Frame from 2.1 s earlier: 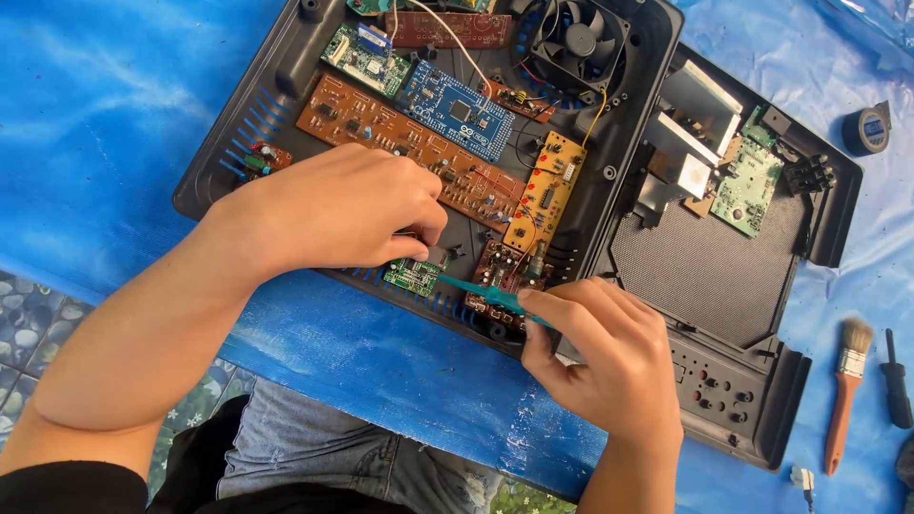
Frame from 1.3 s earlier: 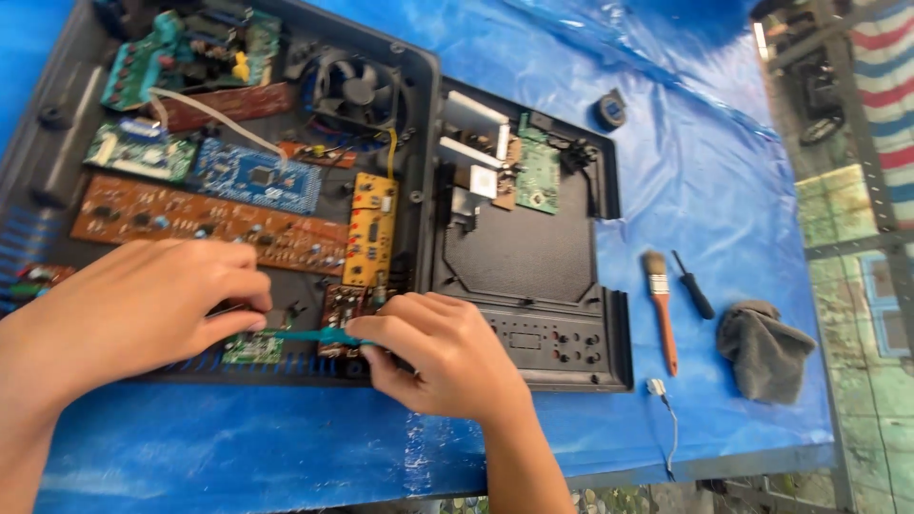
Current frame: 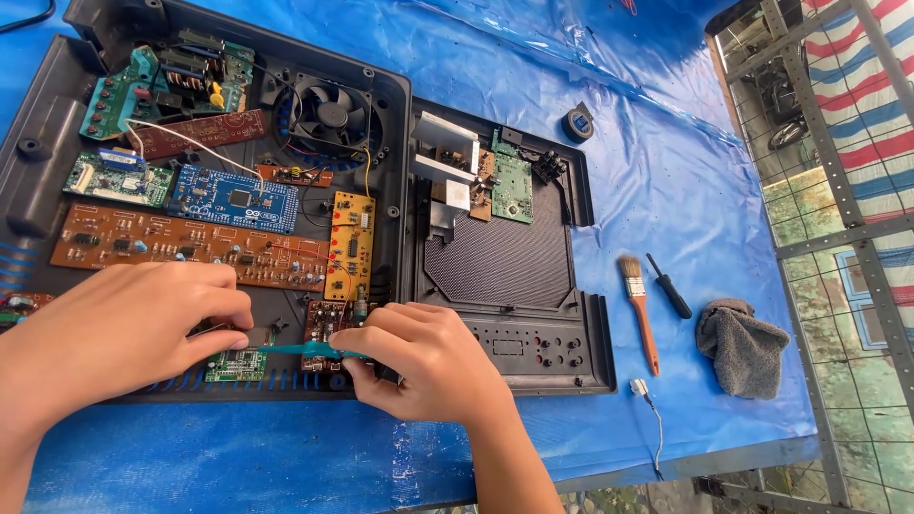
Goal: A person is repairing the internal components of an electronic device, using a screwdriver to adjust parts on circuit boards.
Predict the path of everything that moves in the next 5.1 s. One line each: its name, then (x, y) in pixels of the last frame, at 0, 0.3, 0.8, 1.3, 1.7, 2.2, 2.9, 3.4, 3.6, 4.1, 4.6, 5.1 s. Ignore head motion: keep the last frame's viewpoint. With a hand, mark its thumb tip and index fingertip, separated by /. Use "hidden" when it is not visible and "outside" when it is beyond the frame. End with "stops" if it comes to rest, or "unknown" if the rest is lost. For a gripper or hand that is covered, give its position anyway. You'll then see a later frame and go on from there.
right hand: (352, 351)/(337, 347) (348, 356)/(339, 348) (349, 353)/(338, 345) (357, 347)/(343, 344) (366, 343)/(347, 343) (361, 348)/(347, 345) (352, 356)/(341, 348) (353, 356)/(340, 349) (352, 357)/(340, 349) (345, 361)/(342, 351) (348, 358)/(342, 348) (339, 365)/(340, 353)

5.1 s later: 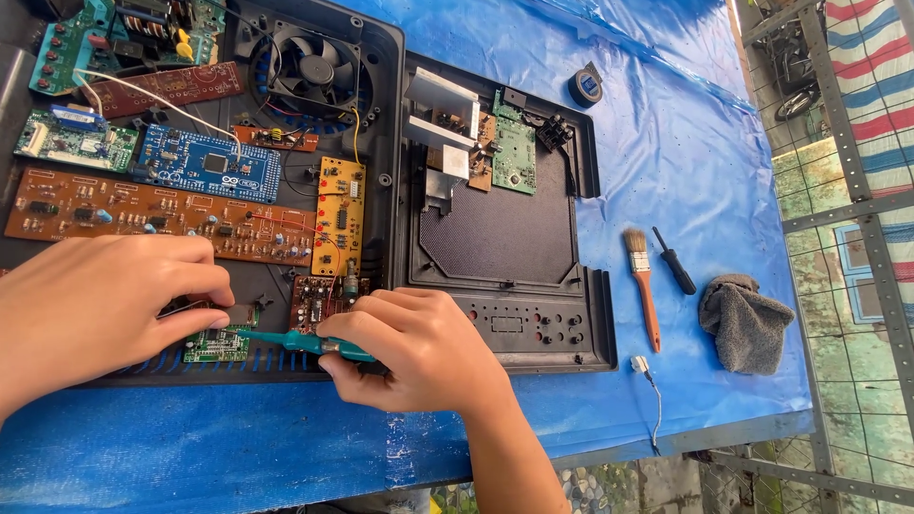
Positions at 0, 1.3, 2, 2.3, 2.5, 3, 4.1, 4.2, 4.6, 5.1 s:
teal tester screwdriver: (306, 343) (310, 340) (309, 342) (311, 339) (310, 339) (310, 341) (309, 337) (310, 336) (308, 320) (302, 317)
right hand: (324, 348)/(325, 336) (332, 344)/(326, 333) (327, 348)/(327, 333) (337, 339)/(327, 333) (332, 343)/(326, 332) (331, 342)/(327, 332) (332, 340)/(327, 329) (333, 338)/(327, 328) (335, 322)/(328, 314) (338, 317)/(325, 311)

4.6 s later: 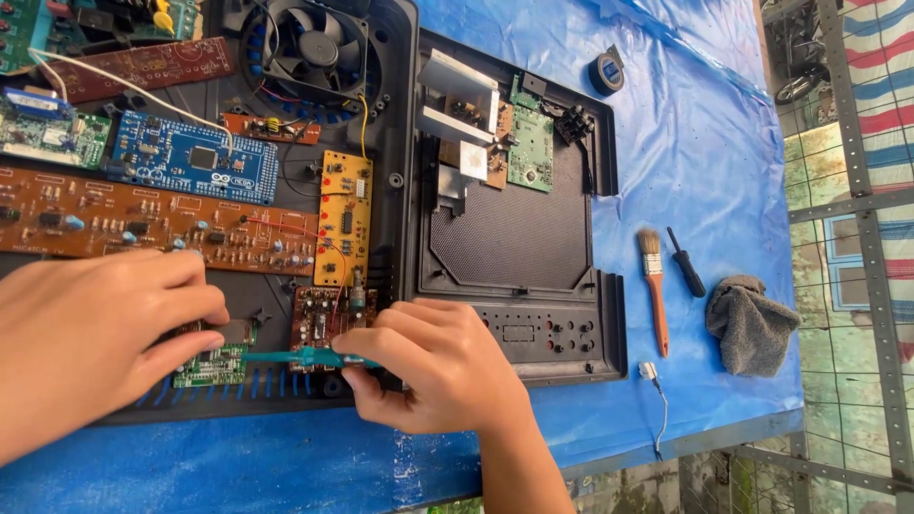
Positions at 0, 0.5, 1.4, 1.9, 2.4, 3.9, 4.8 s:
teal tester screwdriver: (317, 357) (310, 354) (319, 371) (314, 379) (309, 388) (333, 387) (323, 372)
left hand: (210, 339)/(203, 331) (211, 344)/(193, 337) (216, 337)/(210, 334) (216, 335)/(211, 329) (216, 334)/(210, 327) (228, 345)/(212, 339) (209, 346)/(200, 337)
right hand: (347, 358)/(340, 350) (351, 352)/(336, 347) (350, 381)/(358, 371) (355, 393)/(349, 367) (342, 419)/(361, 377) (349, 415)/(367, 371) (360, 387)/(370, 356)

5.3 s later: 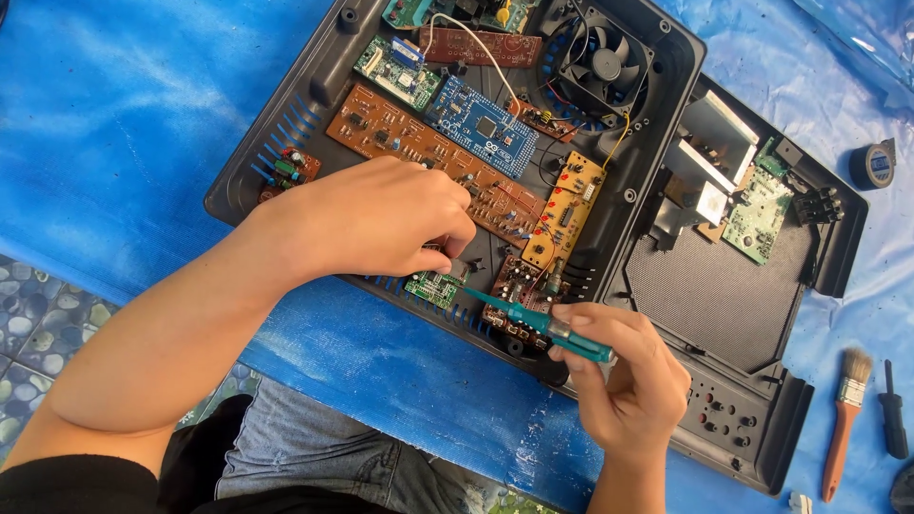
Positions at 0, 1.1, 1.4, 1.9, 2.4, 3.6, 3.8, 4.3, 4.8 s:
teal tester screwdriver: (537, 321) (540, 330) (540, 328) (542, 333) (546, 331) (551, 329) (549, 331) (539, 342) (529, 343)
right hand: (567, 346)/(577, 329) (566, 353)/(564, 332) (569, 347)/(572, 330) (567, 352)/(569, 334) (569, 350)/(573, 335) (577, 353)/(579, 340) (574, 354)/(578, 342) (562, 368)/(568, 346) (540, 379)/(563, 349)

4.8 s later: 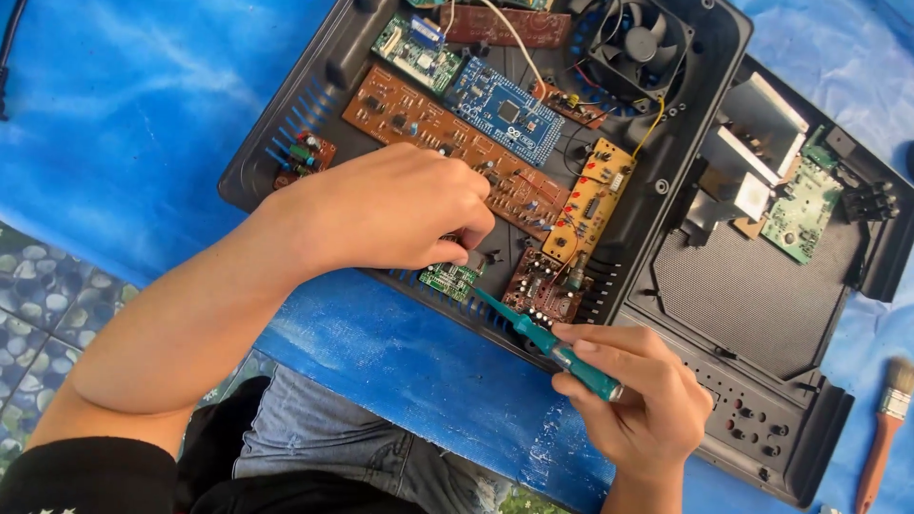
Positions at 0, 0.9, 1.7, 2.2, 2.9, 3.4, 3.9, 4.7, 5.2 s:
teal tester screwdriver: (546, 341) (529, 352) (526, 354) (529, 352) (524, 350) (523, 345) (528, 345) stops
left hand: (454, 262)/(452, 248) (452, 262)/(448, 249) (453, 260)/(443, 250) (456, 263)/(446, 250) (455, 262)/(441, 250) (454, 260)/(447, 249) (454, 260)/(444, 249) (455, 262)/(442, 250) (453, 260)/(431, 251)
right hand: (556, 379)/(582, 349) (534, 398)/(564, 362) (530, 402)/(563, 366) (546, 386)/(559, 368) (539, 383)/(544, 370) (540, 373)/(546, 361) (546, 374)/(554, 361) (548, 375)/(556, 360) (554, 376)/(564, 358)

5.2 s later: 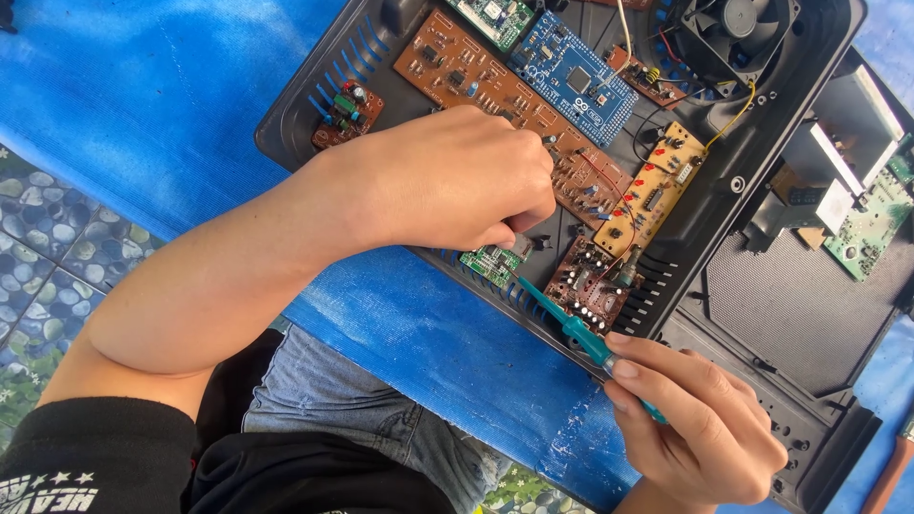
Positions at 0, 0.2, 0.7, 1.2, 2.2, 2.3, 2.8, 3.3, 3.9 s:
teal tester screwdriver: (590, 344) (589, 343) (592, 344) (596, 343) (600, 331) (601, 329) (596, 330) (587, 326) (588, 330)
right hand: (609, 379)/(622, 362) (610, 379)/(623, 363) (613, 378)/(627, 363) (625, 377)/(633, 365) (630, 351)/(640, 355) (629, 352)/(638, 355) (616, 355)/(636, 368) (605, 357)/(616, 346) (602, 361)/(623, 348)

